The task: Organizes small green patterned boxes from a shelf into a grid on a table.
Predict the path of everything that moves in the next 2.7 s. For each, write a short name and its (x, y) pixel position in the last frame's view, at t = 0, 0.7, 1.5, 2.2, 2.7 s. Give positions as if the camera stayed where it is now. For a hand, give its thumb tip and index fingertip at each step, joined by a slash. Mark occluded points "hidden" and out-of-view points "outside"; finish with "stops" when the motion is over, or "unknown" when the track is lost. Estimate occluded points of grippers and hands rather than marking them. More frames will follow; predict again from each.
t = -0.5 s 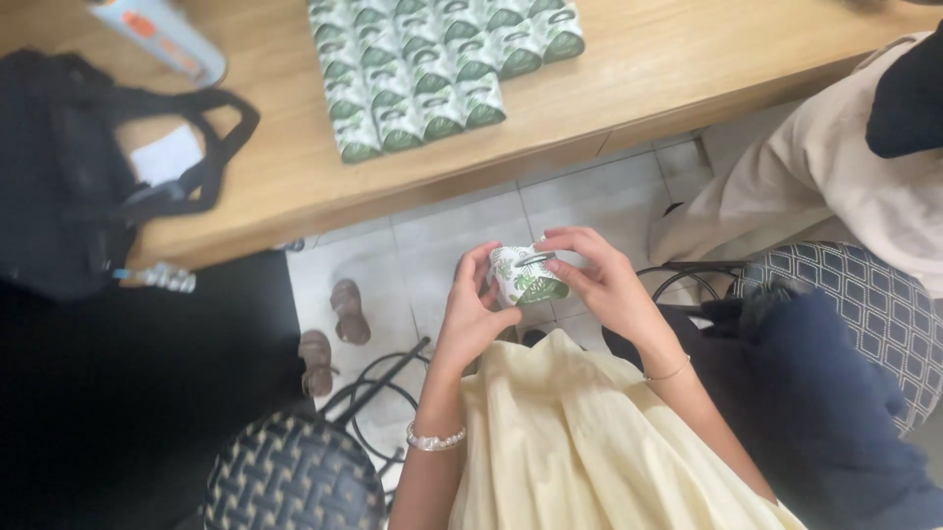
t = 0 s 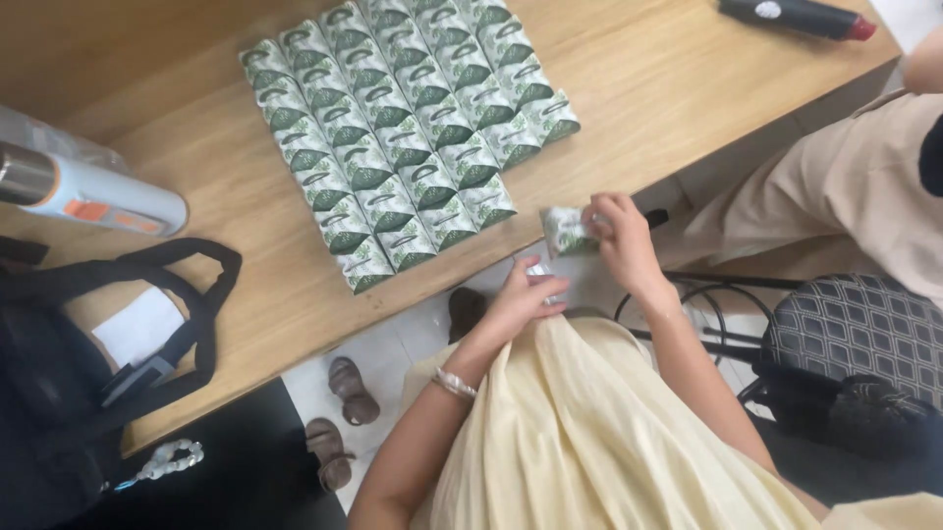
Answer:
small green patterned box: (569, 231) (530, 175) stops
left hand: (559, 284)/(533, 254) (519, 213)/(529, 221) (516, 209)/(532, 225) (545, 223)/(533, 218) (539, 245)/(539, 238)
right hand: (602, 230)/(585, 215) (551, 172)/(544, 163) (541, 173)/(544, 164) (535, 172)/(541, 162) (529, 169)/(518, 150)

